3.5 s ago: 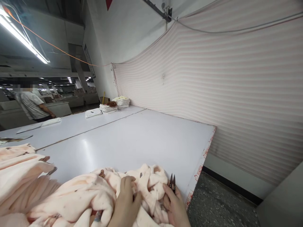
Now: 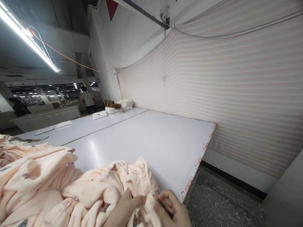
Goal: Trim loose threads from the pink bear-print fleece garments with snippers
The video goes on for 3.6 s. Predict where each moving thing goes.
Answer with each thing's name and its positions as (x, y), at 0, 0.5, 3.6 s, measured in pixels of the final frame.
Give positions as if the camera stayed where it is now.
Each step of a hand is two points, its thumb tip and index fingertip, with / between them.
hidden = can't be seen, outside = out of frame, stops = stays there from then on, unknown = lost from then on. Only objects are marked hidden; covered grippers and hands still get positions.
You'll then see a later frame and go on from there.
pink bear-print fleece garment: (135, 192) (131, 202) hidden
left hand: (147, 196)/(147, 181) (147, 202)/(148, 192) unknown

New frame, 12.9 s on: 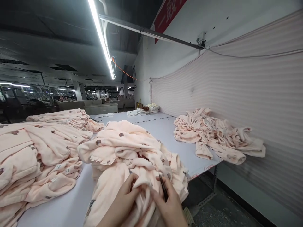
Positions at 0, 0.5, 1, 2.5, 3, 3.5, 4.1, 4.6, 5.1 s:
black thread snippers: (163, 187) (142, 192) hidden (141, 189) (145, 187) (141, 183) (168, 186) (156, 190) (150, 187)
pink bear-print fleece garment: (135, 192) (122, 192) (122, 189) (121, 189) (122, 189) (125, 190) (135, 190) (133, 188) (130, 188)
left hand: (141, 185)/(143, 185) (127, 187)/(122, 185) (127, 188)/(130, 181) (124, 189)/(121, 190) (124, 175)/(135, 181) (127, 177)/(139, 178) (131, 162)/(135, 166) (141, 178)/(146, 176) (139, 180)/(142, 179)
right hand: (153, 188)/(155, 179) (142, 196)/(139, 186) unknown

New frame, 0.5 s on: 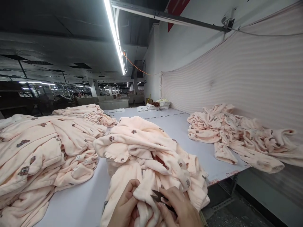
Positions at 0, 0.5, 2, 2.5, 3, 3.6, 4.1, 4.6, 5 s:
black thread snippers: (161, 198) hidden (160, 195) (163, 192) (160, 188) (189, 194) (176, 197) (169, 193) (175, 197)
pink bear-print fleece garment: (140, 195) (140, 192) (138, 192) (140, 192) (142, 194) (153, 194) (151, 192) stops
left hand: (145, 191)/(139, 187) (145, 192)/(148, 185) (141, 193)/(138, 193) (142, 179)/(154, 186) (145, 180)/(157, 182) (148, 163)/(152, 168) (160, 182)/(164, 180) (158, 184)/(161, 183) (157, 187)/(161, 183)

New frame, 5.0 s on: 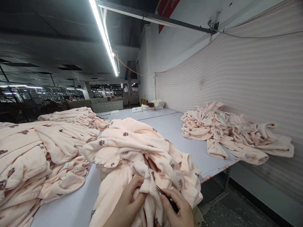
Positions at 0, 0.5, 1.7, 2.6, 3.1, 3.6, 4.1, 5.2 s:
black thread snippers: (167, 198) (161, 190) (160, 200) (167, 199) (159, 200) (172, 173) (176, 198) (156, 211)
pink bear-print fleece garment: (140, 195) (136, 196) (139, 203) (139, 200) (139, 201) (136, 194) (143, 202) (129, 205)
left hand: (147, 189)/(152, 185) (141, 183)/(145, 189) (147, 191)/(152, 190) (147, 188)/(150, 189) (152, 192)/(155, 194) (165, 196)/(164, 191) (129, 185)/(125, 188) (133, 199)/(143, 182)
right hand: (160, 197)/(158, 192) (153, 190)/(155, 192) (158, 202)/(155, 191) (160, 197)/(158, 193) (159, 203)/(155, 195) (169, 170)/(167, 164) (167, 197)/(165, 194) (149, 207)/(148, 209)

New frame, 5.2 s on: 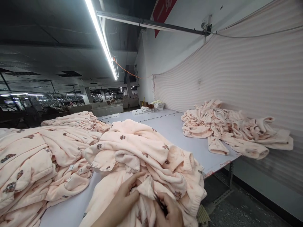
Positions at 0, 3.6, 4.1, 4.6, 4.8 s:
black thread snippers: (161, 204) hidden (154, 211) (151, 218) (148, 205)
pink bear-print fleece garment: (135, 199) (112, 197) (115, 198) (115, 195) (115, 196)
left hand: (139, 193)/(147, 177) (121, 207)/(123, 200) outside/(124, 224) (125, 221)/(127, 220) (127, 200)/(131, 199)

